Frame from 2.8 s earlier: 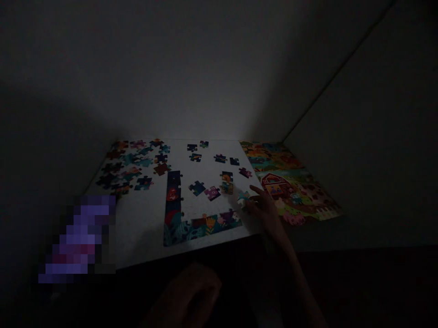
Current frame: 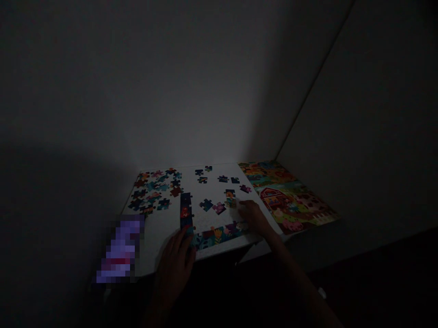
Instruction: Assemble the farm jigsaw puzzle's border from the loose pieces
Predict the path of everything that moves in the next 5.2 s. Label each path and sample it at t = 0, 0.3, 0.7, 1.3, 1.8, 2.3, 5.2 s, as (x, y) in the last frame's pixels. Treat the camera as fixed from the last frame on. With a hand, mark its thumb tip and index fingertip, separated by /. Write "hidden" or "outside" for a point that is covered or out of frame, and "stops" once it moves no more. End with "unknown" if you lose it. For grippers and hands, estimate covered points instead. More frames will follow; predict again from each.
green corner puzzle piece: (231, 203) (231, 204) (239, 200) (257, 216) (252, 219) (252, 223) (250, 225)
left hand: (192, 247)/(193, 236) (191, 248)/(194, 236) (194, 245)/(194, 234) (194, 245)/(195, 235) (193, 245)/(194, 235) (189, 252)/(190, 236) (185, 249)/(185, 229)
right hand: (240, 210)/(238, 204) (232, 208)/(234, 199) (243, 201)/(247, 200) (260, 212)/(261, 212) (259, 218)/(256, 218) (250, 225)/(252, 222) (245, 192)/(242, 190)

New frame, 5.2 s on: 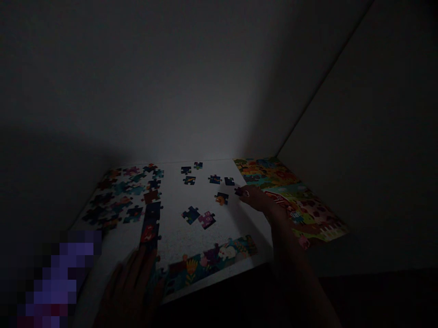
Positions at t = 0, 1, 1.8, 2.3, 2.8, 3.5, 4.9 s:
purple and green puzzle piece: (198, 166) (198, 166) (198, 166) (198, 166) (200, 170) (240, 227) (239, 229)
right hand: (240, 197)/(237, 195) (221, 198)/(217, 197) (221, 197)/(217, 197) (214, 180)/(211, 179) (196, 172)/(200, 165) (245, 227)/(240, 223) (252, 238)/(249, 239)

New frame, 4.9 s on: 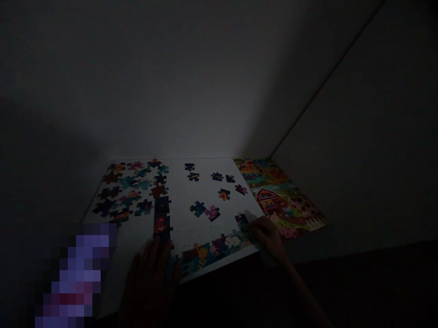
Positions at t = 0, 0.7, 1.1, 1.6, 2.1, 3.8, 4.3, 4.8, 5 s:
magenta and purple puzzle piece: (241, 190) (243, 189) (240, 190) (237, 190) (238, 196) (237, 209) stops
right hand: (253, 228)/(250, 230) (248, 197)/(245, 190) (239, 193)/(238, 190) (238, 192)/(241, 189) (238, 201)/(238, 193) (244, 218)/(238, 215) unknown

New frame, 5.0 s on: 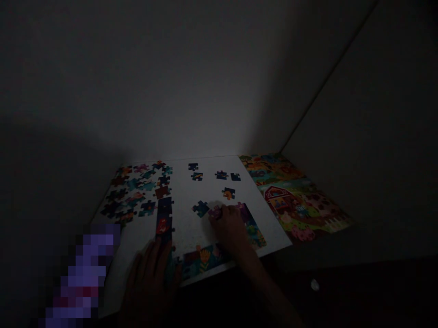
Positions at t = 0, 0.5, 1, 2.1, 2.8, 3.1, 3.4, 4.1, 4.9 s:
orange and navy puzzle piece: (229, 193) (229, 193) (229, 193) (229, 193) (229, 193) (229, 193) (229, 193) (220, 185) (211, 192)
pink spotted puzzle piece: (216, 213) (232, 204) (241, 195) (237, 200) stops
left hand: (175, 267)/(171, 244) (176, 268)/(171, 244) (171, 269)/(172, 248) (170, 267)/(172, 241) (172, 267)/(171, 243) (171, 267)/(171, 243) (168, 268)/(170, 243) stops
right hand: (214, 220)/(217, 213) (229, 206)/(230, 200) (238, 190)/(237, 186) (236, 199)/(234, 194) (243, 206)/(239, 202) (246, 184)/(241, 183) (241, 173)/(236, 169) (219, 189)/(219, 187) (235, 179)/(234, 172)

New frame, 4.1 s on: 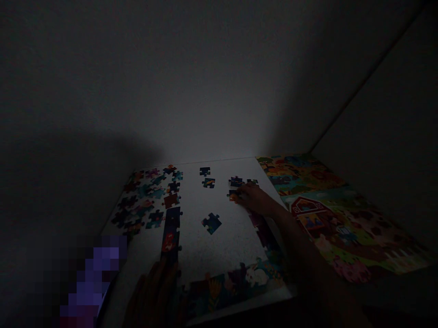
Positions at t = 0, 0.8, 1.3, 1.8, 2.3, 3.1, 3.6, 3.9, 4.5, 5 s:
orange and navy puzzle piece: (235, 196) (224, 201) stops
dark blue corner puzzle piece: (252, 183) (252, 183) (259, 184) (244, 190) (250, 196) (248, 198) stops
left hand: (174, 296)/(176, 267) (174, 295)/(177, 267) (176, 292)/(177, 267) (174, 294)/(177, 266) (175, 295)/(180, 268) (174, 295)/(179, 267) (178, 294)/(178, 267) (177, 295)/(177, 269) (180, 294)/(179, 267) (179, 246)/(177, 228)
right hand: (233, 199)/(233, 196) (253, 186)/(252, 177) (253, 188)/(253, 180) (248, 192)/(247, 185) (254, 200)/(247, 193) (252, 200)/(245, 194) (250, 195)/(245, 192) (251, 193)/(245, 190) (258, 187)/(252, 183) (250, 187)/(245, 183)

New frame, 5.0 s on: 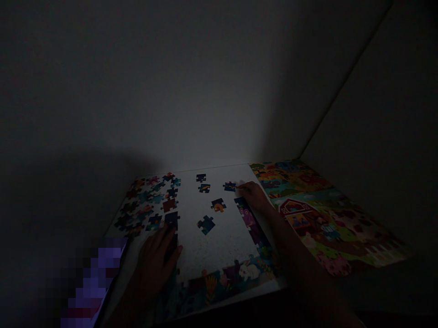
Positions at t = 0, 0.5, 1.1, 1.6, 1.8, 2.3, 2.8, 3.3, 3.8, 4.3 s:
orange and navy puzzle piece: (218, 206) (218, 206) (219, 203) (205, 194) (203, 197) stops
navy puzzle piece with light marking: (230, 187) (230, 187) (230, 186) (231, 186) (231, 186) (230, 187) (225, 191) (221, 197) (221, 202) (228, 204)
teal and blue puzzle piece: (206, 224) (206, 224) hidden hidden hidden (197, 211) (196, 211) stops
left hand: (176, 246)/(175, 230) (198, 235)/(199, 223) (213, 214)/(220, 206) (208, 205)/(212, 198) (203, 207)/(209, 202) (199, 215)/(200, 203) (197, 215)/(198, 203) (197, 215)/(198, 204) (214, 212)/(215, 201) (226, 213)/(228, 200)
right hand: (242, 191)/(238, 188) (239, 191)/(236, 189) (242, 189)/(237, 185) (240, 189)/(235, 185) (240, 189)/(236, 186) (241, 189)/(236, 186) (238, 192)/(231, 189) (235, 197)/(228, 194) (244, 191)/(238, 191) (242, 201)/(235, 196)

